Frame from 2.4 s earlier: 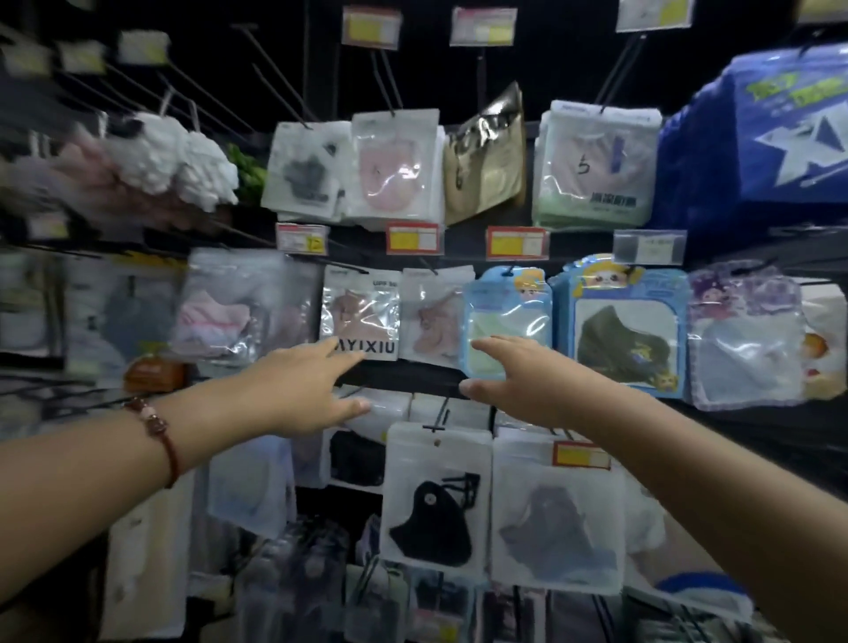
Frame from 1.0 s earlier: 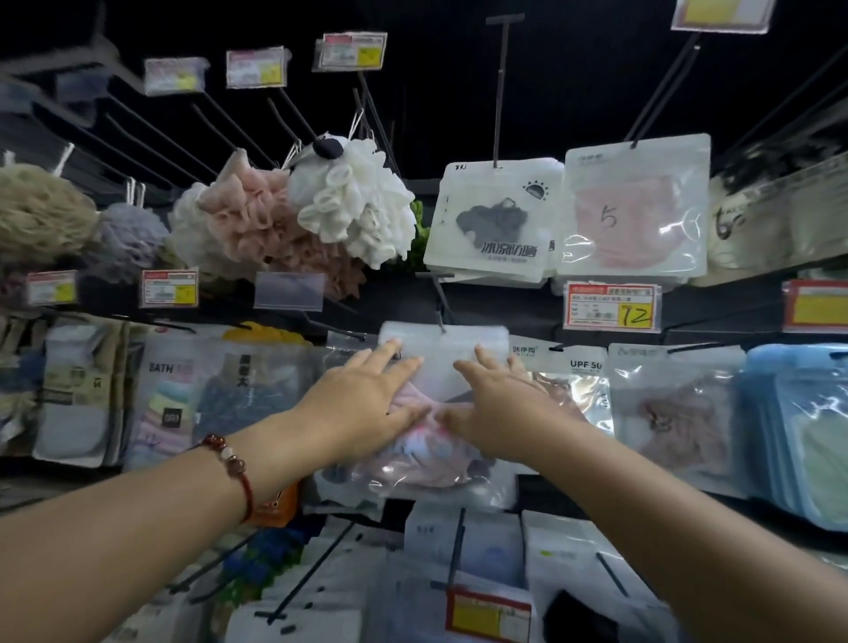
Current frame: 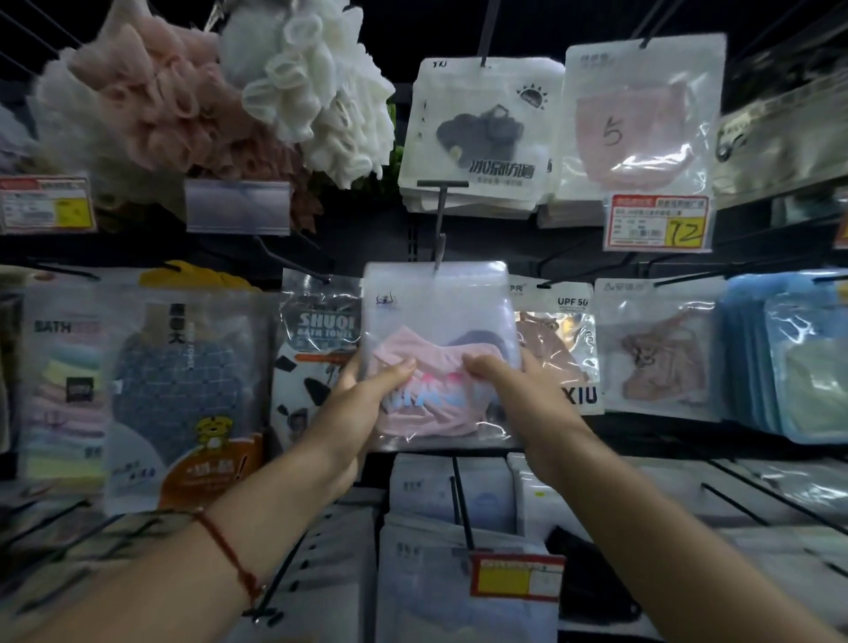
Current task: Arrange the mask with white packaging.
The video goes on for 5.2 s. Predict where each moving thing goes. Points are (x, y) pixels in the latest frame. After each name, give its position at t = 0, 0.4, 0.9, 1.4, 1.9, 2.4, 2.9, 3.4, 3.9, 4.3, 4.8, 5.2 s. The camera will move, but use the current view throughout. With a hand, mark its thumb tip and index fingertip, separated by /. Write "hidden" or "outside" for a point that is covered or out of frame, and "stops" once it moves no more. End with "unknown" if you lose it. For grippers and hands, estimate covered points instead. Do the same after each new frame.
clear packs with pink lettered mask: (437, 358) (439, 358) (438, 352) (429, 342) (353, 360) stops
white KAYIXIU mask pack: (556, 347) (556, 347) (556, 347) (556, 347) (552, 344) (515, 346) (513, 342) (525, 343) (526, 342) (536, 342) (534, 343) (550, 343)
white pack with dusty pink mask: (660, 349) (660, 349) (660, 349) (660, 349) (661, 341) (632, 343) (622, 339) (639, 340) (645, 343) (656, 341) (660, 341) (669, 340)
left hand: (423, 369)/(404, 353) (431, 379)/(387, 337) (425, 387)/(365, 322) (508, 434)/(509, 354) (648, 422)/(619, 356) (582, 399)/(547, 332) (562, 402)/(556, 343) (574, 403)/(570, 338) (566, 417)/(553, 358) (588, 394)/(566, 328) (567, 410)/(542, 347) (595, 410)/(566, 349)
right hand: (467, 360)/(472, 353) (456, 367)/(475, 348) (449, 378)/(471, 363) (537, 402)/(549, 357) (681, 412)/(664, 351) (653, 413)/(662, 343) (643, 413)/(639, 353) (634, 398)/(637, 330) (656, 422)/(639, 356) (635, 406)/(629, 341) (595, 420)/(590, 356) (621, 412)/(613, 349)

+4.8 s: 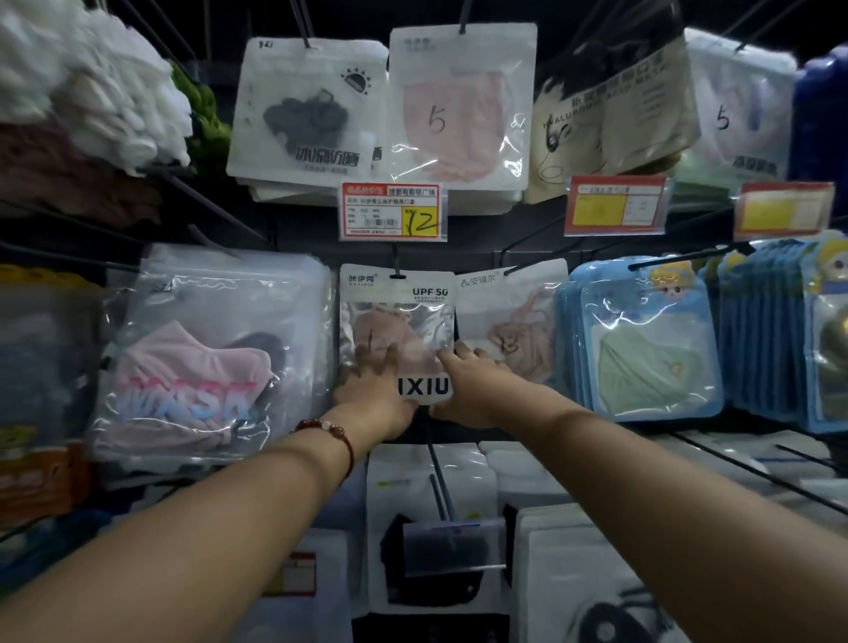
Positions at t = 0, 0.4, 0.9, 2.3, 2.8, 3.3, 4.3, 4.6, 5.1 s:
white pack with dusty pink mask: (513, 329) (515, 328) (536, 319) (524, 328) stops
blue packs with light green mask: (645, 339) (645, 339) (640, 336) (607, 333) (623, 336) (655, 332) (642, 337) stops
blue packs with dark green mask: (808, 331) (808, 331) (808, 331) (808, 331) (808, 331) (841, 324) (743, 328) (739, 326) (745, 326)
left hand: (415, 400)/(395, 338) (430, 399)/(410, 339) (616, 387)/(593, 318) (639, 355)/(595, 293) (623, 379)/(582, 320) (801, 393)/(720, 326) (785, 368)/(749, 295) (777, 367)/(745, 302) (773, 347)/(721, 290)
right hand: (429, 409)/(437, 345) (448, 400)/(452, 338) (632, 380)/(629, 308) (630, 356)/(650, 302) (666, 379)/(655, 311) outside/(832, 311) (817, 362)/(801, 323) (807, 356)/(793, 314) (780, 351)/(824, 293)

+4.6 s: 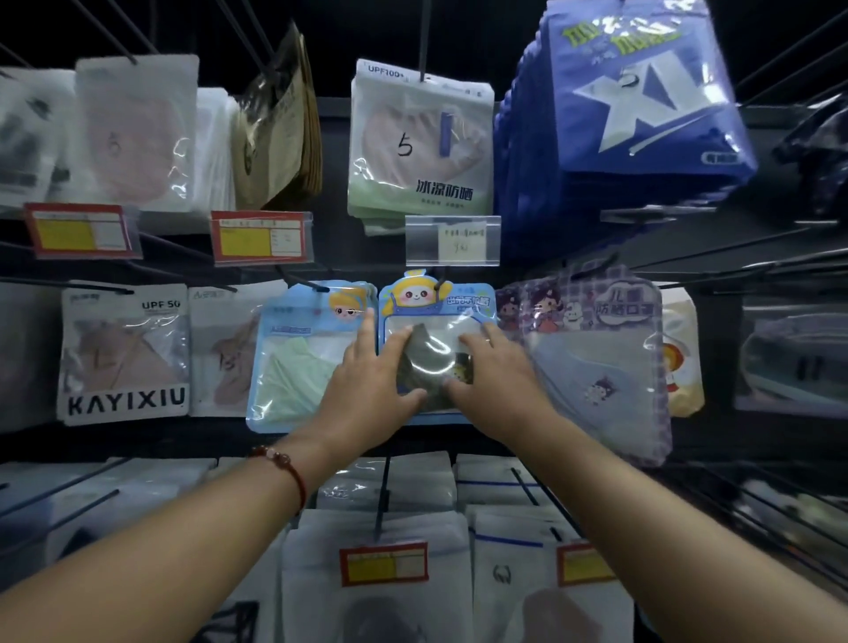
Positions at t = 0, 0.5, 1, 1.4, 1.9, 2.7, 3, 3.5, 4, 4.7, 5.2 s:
purple checkered mask packs: (594, 369) (594, 369) (594, 369) (594, 369) (594, 369) (594, 369) (599, 357) (584, 356) (550, 351) (563, 353) (553, 351)
left hand: (427, 389)/(410, 323) (430, 369)/(393, 311) (427, 369)/(397, 303) (381, 448)/(361, 372) (367, 546)/(352, 454) (597, 469)/(552, 407) (621, 431)/(593, 351) (605, 375)/(555, 293) (538, 369)/(528, 304) (539, 388)/(512, 319) (476, 394)/(448, 330)
right hand: (447, 379)/(461, 337) (439, 374)/(498, 316) (428, 371)/(463, 302) (403, 453)/(404, 386) (401, 566)/(433, 458) (663, 487)/(655, 405) (656, 432)/(643, 367) (601, 372)/(600, 293) (571, 378)/(570, 315) (563, 375)/(607, 306) (521, 389)/(528, 327)

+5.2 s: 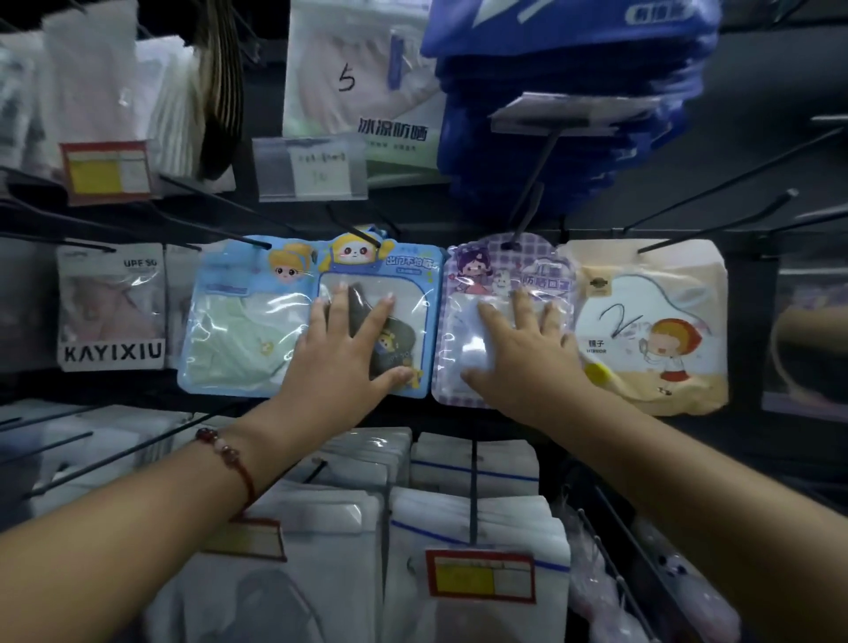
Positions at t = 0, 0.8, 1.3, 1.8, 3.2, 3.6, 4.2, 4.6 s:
blue packs with dark green mask: (379, 316) (366, 375) stops
purple checkered mask packs: (506, 321) (503, 388) stops
white packs with tan mask: (477, 577) (477, 577) (473, 587) (465, 563) (477, 518) (475, 522) (474, 549) (472, 549)
left hand: (411, 365)/(387, 292) outside/(383, 623) outside outside/(439, 638) (453, 610)/(461, 539) (474, 601)/(461, 518) outside/(465, 605) outside
right hand: (461, 363)/(482, 292) outside/(514, 539) outside outside (485, 618)/(497, 531) (474, 604)/(514, 528) outside/(491, 603) outside

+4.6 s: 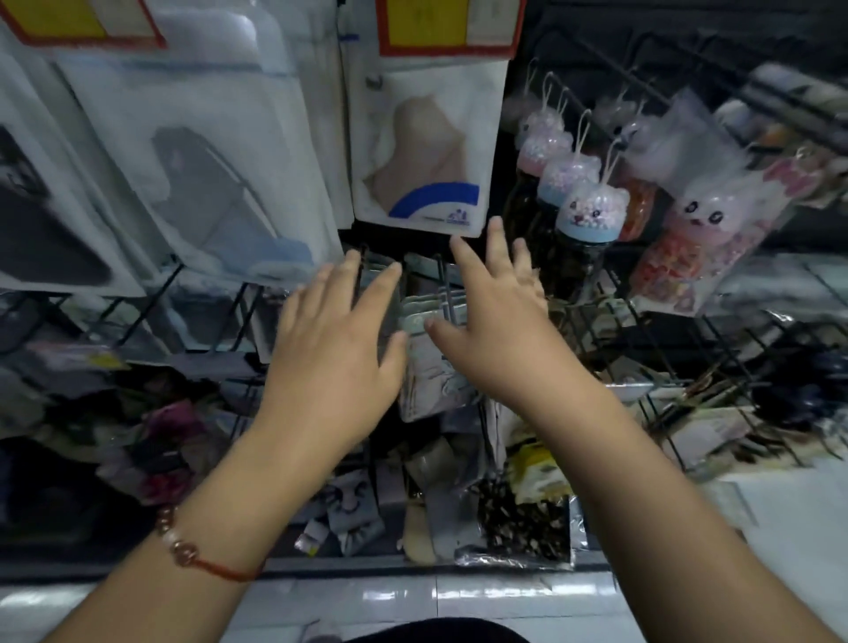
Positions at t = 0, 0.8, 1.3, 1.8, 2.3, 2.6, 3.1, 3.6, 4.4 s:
white packs with gray mask: (199, 152) (233, 157) (235, 153) (262, 131) (251, 132) (252, 139) (203, 128) (228, 119) (224, 128)
left hand: (401, 330)/(388, 260) (225, 313)/(192, 223) (222, 274)/(183, 175) (242, 214)/(219, 126) (223, 203)/(149, 103) (209, 187)/(152, 150) (203, 225)/(121, 128) (246, 233)/(238, 150) (197, 355)/(196, 292)
right hand: (428, 313)/(455, 228) (229, 276)/(257, 180) (233, 258)/(244, 156) (270, 213)/(274, 126) (268, 207)/(281, 128) (266, 171)/(334, 132) (262, 204)/(299, 108) (272, 211)/(287, 122) (204, 325)/(245, 231)

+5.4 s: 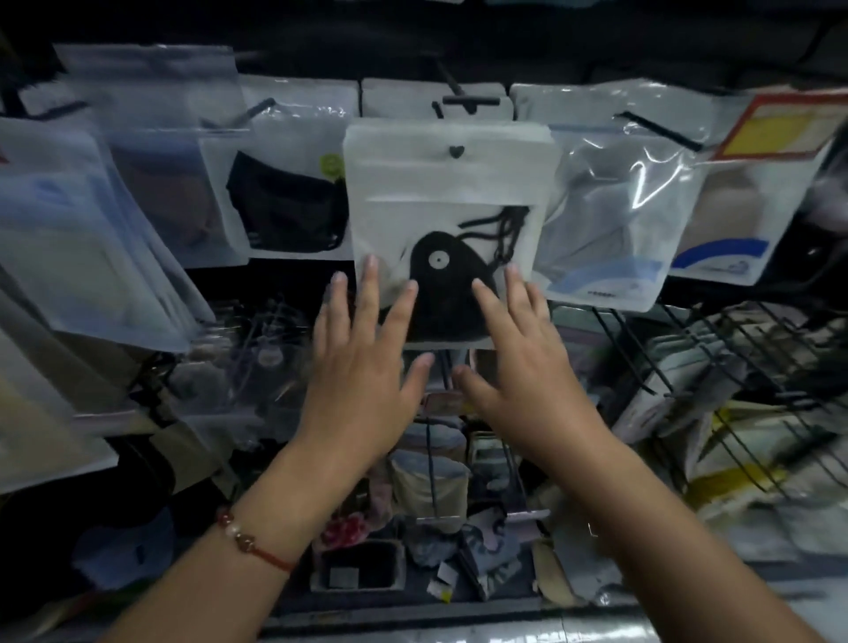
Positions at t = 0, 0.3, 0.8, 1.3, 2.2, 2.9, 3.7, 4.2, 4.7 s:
white packs with black valve mask: (447, 236) (444, 222) (433, 204) (430, 199) (432, 190) (428, 194) (443, 191) (438, 186) (424, 192)
white pack with wide black mask: (285, 175) (285, 175) (285, 175) (285, 175) (285, 175) (285, 175) (285, 175) (284, 166) (267, 167)
left hand: (429, 353)/(406, 276) (435, 329)/(417, 251) (427, 291)/(412, 216) (428, 269)/(410, 203) (395, 256)/(352, 201) (414, 289)/(412, 217) (351, 310)/(323, 241) (331, 276)/(318, 205) (328, 306)/(323, 237)
right hand: (451, 362)/(477, 272) (449, 329)/(482, 238) (448, 286)/(475, 202) (449, 259)/(471, 191) (458, 262)/(500, 188) (448, 289)/(468, 206) (374, 322)/(381, 236) (385, 293)/(409, 234) (364, 301)/(400, 230)

